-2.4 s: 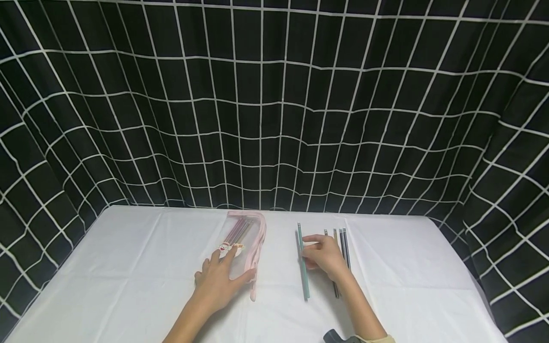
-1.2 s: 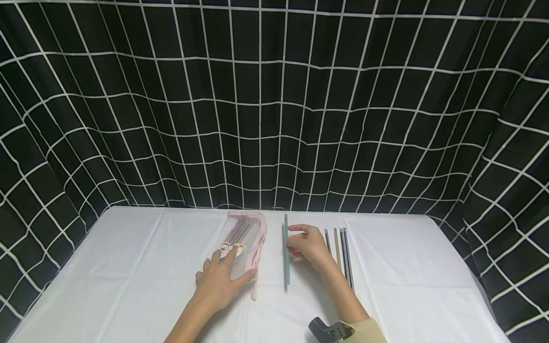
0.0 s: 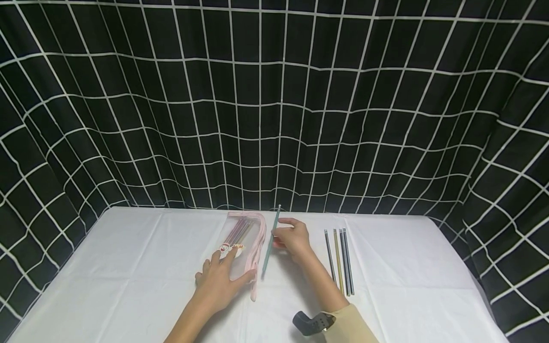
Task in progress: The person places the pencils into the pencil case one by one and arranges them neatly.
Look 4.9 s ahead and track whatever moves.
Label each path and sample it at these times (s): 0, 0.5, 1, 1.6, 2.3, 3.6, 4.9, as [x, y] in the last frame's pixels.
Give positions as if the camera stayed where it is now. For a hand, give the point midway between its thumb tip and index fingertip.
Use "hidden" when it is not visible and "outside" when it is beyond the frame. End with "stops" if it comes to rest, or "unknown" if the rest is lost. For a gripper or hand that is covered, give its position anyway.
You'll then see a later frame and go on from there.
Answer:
teal pencil: [271, 242] [267, 238] [262, 243] [261, 246] hidden hidden hidden
right hand: [288, 222] [285, 221] [280, 225] [280, 228] [273, 229] [284, 232] [325, 224]

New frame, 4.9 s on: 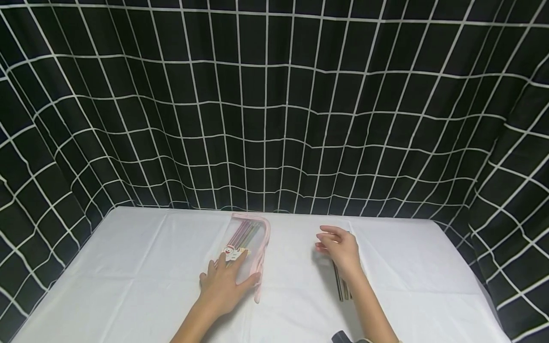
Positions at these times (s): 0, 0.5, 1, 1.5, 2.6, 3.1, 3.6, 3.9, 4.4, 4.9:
dark gray pencil: [335, 268] [335, 268] [335, 266] [331, 268] [324, 272] [323, 272] [319, 273] [316, 270] [312, 267] [305, 261]
right hand: [329, 227] [337, 228] [340, 232] [334, 238] [326, 249] [327, 249] [324, 249] [322, 247] [320, 244] [316, 237]

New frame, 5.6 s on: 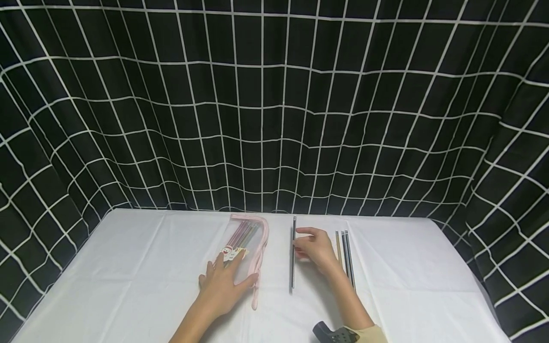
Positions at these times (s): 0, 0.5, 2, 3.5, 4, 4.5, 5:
dark gray pencil: [293, 254] [284, 249] [269, 243] hidden hidden hidden hidden
right hand: [306, 232] [301, 226] [289, 225] [276, 232] [288, 232] [305, 230] [317, 229]

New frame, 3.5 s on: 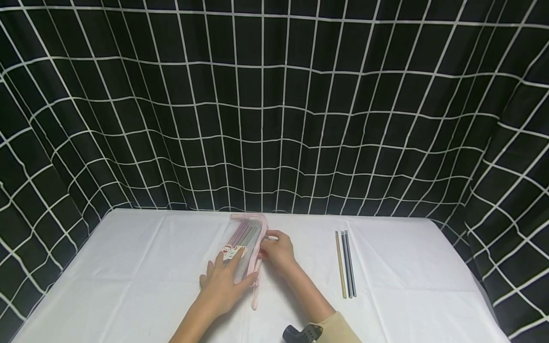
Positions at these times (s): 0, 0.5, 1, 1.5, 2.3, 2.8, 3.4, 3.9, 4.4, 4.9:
yellow pencil: [341, 264] [341, 264] [341, 264] [341, 264] [341, 264] [341, 264] [338, 264] [334, 266] [327, 267] [328, 268]
right hand: [276, 232] [288, 232] [305, 230] [316, 229] [334, 229] [344, 231] [341, 235] [336, 241] [332, 246] [333, 248]

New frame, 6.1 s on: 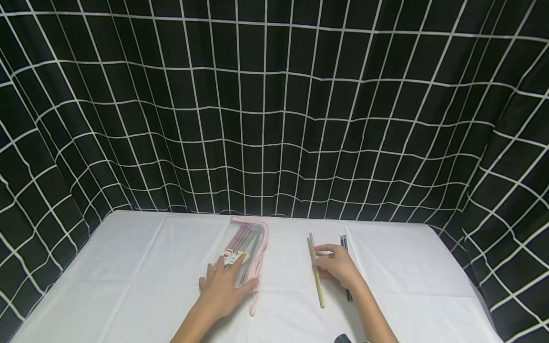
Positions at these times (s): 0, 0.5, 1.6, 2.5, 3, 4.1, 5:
yellow pencil: [317, 270] [308, 268] [286, 258] [272, 252] [266, 253] hidden hidden
right hand: [324, 249] [317, 246] [299, 236] [289, 232] [284, 233] [272, 237] [283, 238]

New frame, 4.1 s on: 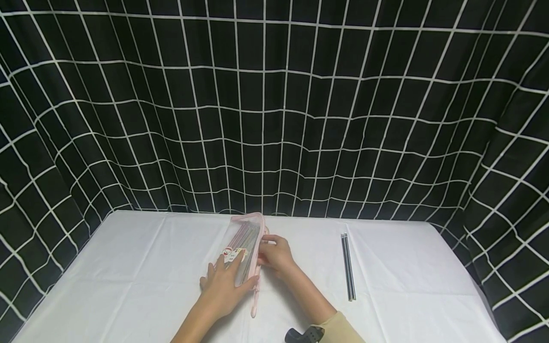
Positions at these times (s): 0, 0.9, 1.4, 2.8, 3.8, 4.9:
right hand: [273, 236] [284, 237] [293, 238] [318, 234] [345, 233] [346, 239]

